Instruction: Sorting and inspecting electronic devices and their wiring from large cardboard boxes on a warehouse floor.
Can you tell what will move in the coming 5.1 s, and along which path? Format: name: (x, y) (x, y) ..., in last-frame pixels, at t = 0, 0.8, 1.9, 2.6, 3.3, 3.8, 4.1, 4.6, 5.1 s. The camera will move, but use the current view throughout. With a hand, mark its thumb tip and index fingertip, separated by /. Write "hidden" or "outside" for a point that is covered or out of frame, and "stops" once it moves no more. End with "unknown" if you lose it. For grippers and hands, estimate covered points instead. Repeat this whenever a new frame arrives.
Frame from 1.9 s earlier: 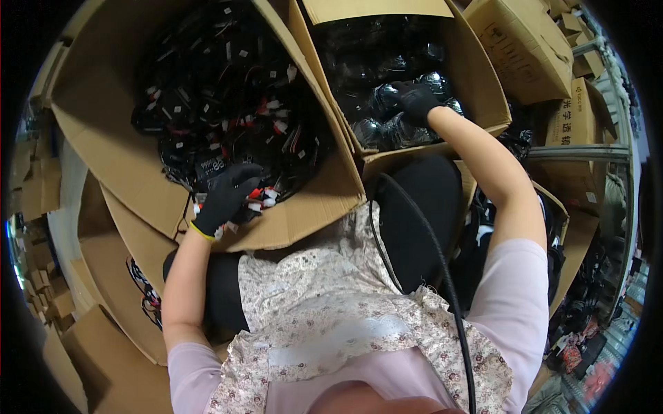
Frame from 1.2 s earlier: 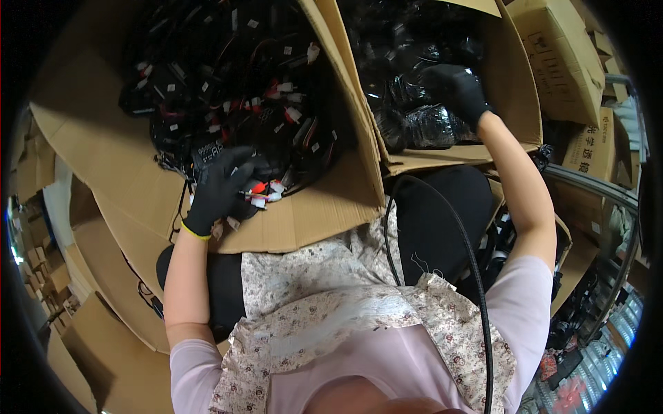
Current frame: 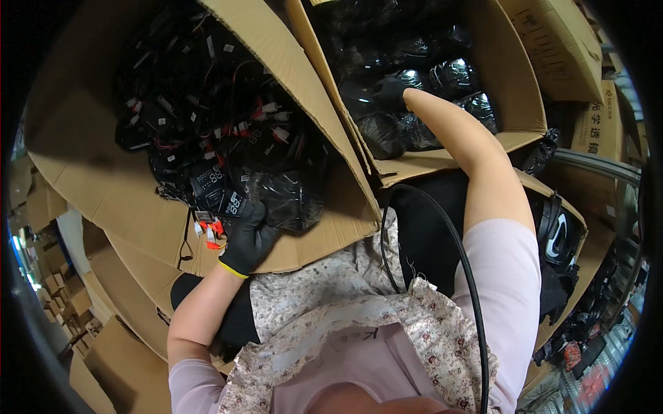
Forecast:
film-wrapped clear cover: hidden (381, 81) (221, 173) (225, 140) (204, 181) (196, 183) (192, 180) (191, 179) (183, 180)
black display unit with wires: hidden hidden (170, 102) (145, 165) (186, 179) (178, 176) (175, 174) (171, 170) (178, 178)
left hand: (269, 209)/(274, 182) (270, 206)/(266, 191) (219, 118)/(219, 102) (134, 180)/(145, 159) (177, 196)/(186, 171) (177, 198)/(181, 166) (201, 207)/(175, 168) (184, 206)/(174, 168) (187, 212)/(169, 176)
right hand: (378, 99)/(376, 96) (381, 82)/(383, 75) (235, 237)/(220, 123) (242, 185)/(220, 97) (233, 208)/(180, 156) (225, 208)/(170, 170) (220, 207)/(166, 175) (226, 210)/(165, 156) (227, 200)/(163, 164)

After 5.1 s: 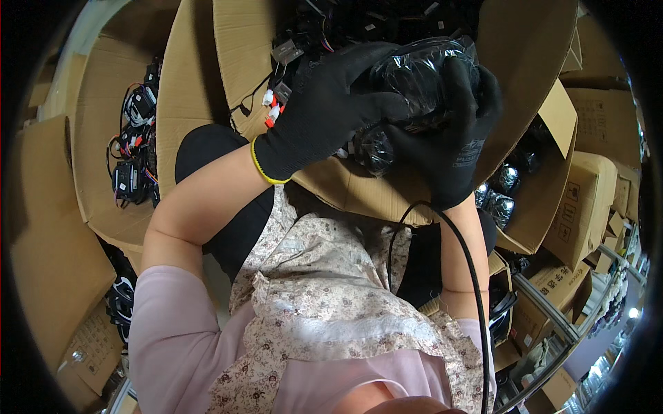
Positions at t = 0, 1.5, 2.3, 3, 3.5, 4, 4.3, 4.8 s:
film-wrapped clear cover: (423, 78) (390, 81) (386, 79) (353, 105) (333, 95) (340, 90) (298, 109) (201, 22)
black display unit with wires: (420, 70) (381, 68) (391, 72) (362, 85) (341, 65) (344, 67) (308, 91) (201, 14)
left hand: (404, 102)/(400, 54) (376, 70)/(380, 49) (379, 84)/(380, 62) (346, 86)/(367, 46) (316, 81)/(347, 57) (306, 82)/(341, 55) (284, 112)/(309, 61) (112, 56)/(101, 21)
right hand: (397, 123)/(457, 62) (404, 84)/(407, 65) (394, 98)/(416, 57) (372, 121)/(394, 103) (354, 73)/(364, 31) (351, 54)/(347, 41) (388, 46)/(376, 40) outside

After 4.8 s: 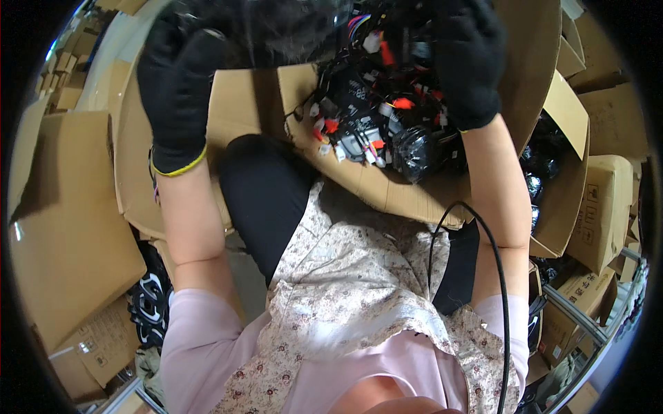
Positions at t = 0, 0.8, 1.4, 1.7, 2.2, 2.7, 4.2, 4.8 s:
film-wrapped clear cover: (275, 29) (184, 115) (271, 189) (274, 219) (278, 193) (208, 177) (181, 174) hidden
black display unit with wires: (275, 23) (184, 111) (269, 183) (270, 207) (275, 190) (210, 175) (181, 174) hidden
black display unit with wires: hidden hidden hidden hidden hidden hidden (427, 96) (359, 167)
left hand: (198, 40)/(188, 9) (135, 105)/(157, 82) (269, 214)/(249, 164) (269, 233)/(247, 202) (237, 181)/(237, 162) (163, 168)/(179, 148) (163, 149)/(171, 142) (349, 165)/(341, 80)
right hand: outside (369, 94)/(368, 72) (287, 210)/(281, 169) (290, 218)/(278, 191) (275, 218)/(291, 149) (303, 188)/(318, 133) (468, 54)/(452, 56) (376, 108)/(353, 108)

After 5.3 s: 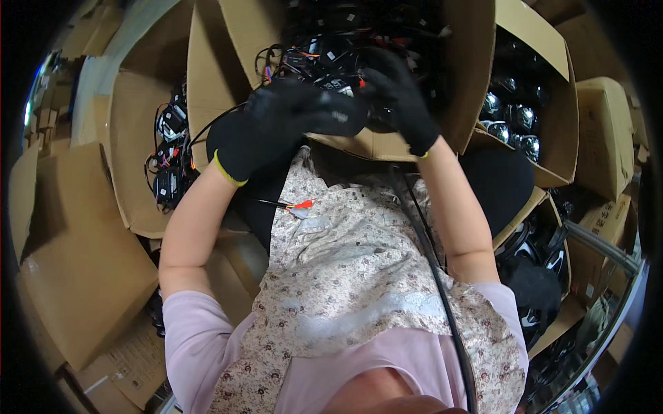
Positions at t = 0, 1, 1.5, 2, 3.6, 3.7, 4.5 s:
film-wrapped clear cover: (381, 112) (359, 70) (370, 62) (375, 65) (373, 54) (372, 53) (370, 64)
black display unit with wires: (331, 109) (338, 64) (340, 62) (348, 59) (358, 86) (358, 86) (366, 114)
left hand: (327, 135)/(336, 107) (325, 68)/(332, 52) (340, 86)/(331, 58) (351, 92)/(334, 61) (338, 85)/(338, 67) (338, 86)/(339, 70) (345, 92)/(350, 79)
right hand: (363, 84)/(370, 53) (346, 107)/(375, 35) (343, 102)/(370, 32) (348, 108)/(374, 38) (402, 60)/(413, 29) (399, 63)/(417, 29) (371, 59)/(351, 10)

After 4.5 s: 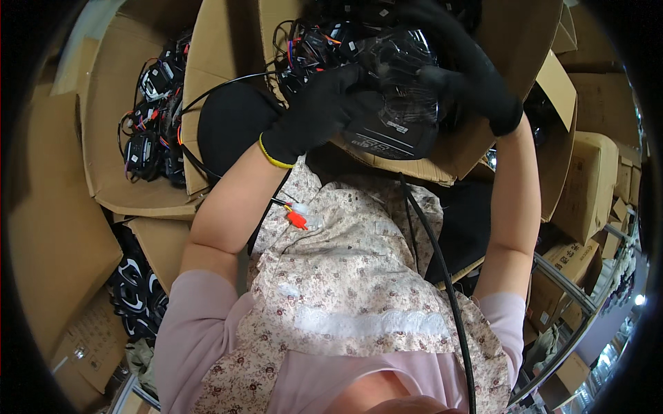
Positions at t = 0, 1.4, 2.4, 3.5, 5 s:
film-wrapped clear cover: (402, 70) (396, 100) (391, 93) (384, 102) (380, 118)
black display unit with wires: (392, 124) (394, 85) (392, 87) (385, 97) (385, 111)
left hand: (377, 96)/(382, 81) (362, 79)/(374, 67) (362, 86)/(369, 69) (389, 107)/(381, 56) (379, 129)/(386, 97)
right hand: (417, 71)/(414, 13) (436, 110)/(427, 101) (425, 99)/(442, 75) (399, 112)/(405, 83) (379, 131)/(407, 92)

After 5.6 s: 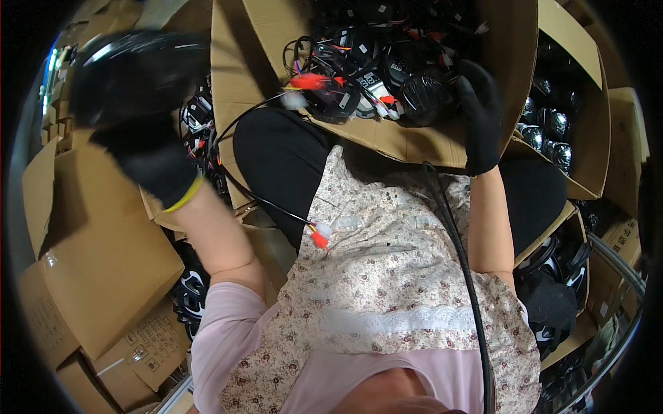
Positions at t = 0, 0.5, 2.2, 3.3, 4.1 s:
film-wrapped clear cover: (135, 75) (198, 140) hidden hidden hidden
black display unit with wires: (135, 79) (198, 140) hidden hidden hidden
film-wrapped clear cover: (426, 98) (426, 98) (381, 47) (471, 74) (425, 92)
black display unit with wires: (365, 81) (366, 86) (318, 38) (309, 40) (317, 35)
left hand: (98, 122)/(107, 77) (168, 131)/(164, 127) (291, 37)/(307, 21) (286, 44)/(287, 20) (289, 43)/(299, 27)
right hand: (460, 83)/(466, 61) (354, 118)/(349, 99) (350, 94)/(393, 16) (465, 77)/(483, 57) (426, 100)/(416, 68)

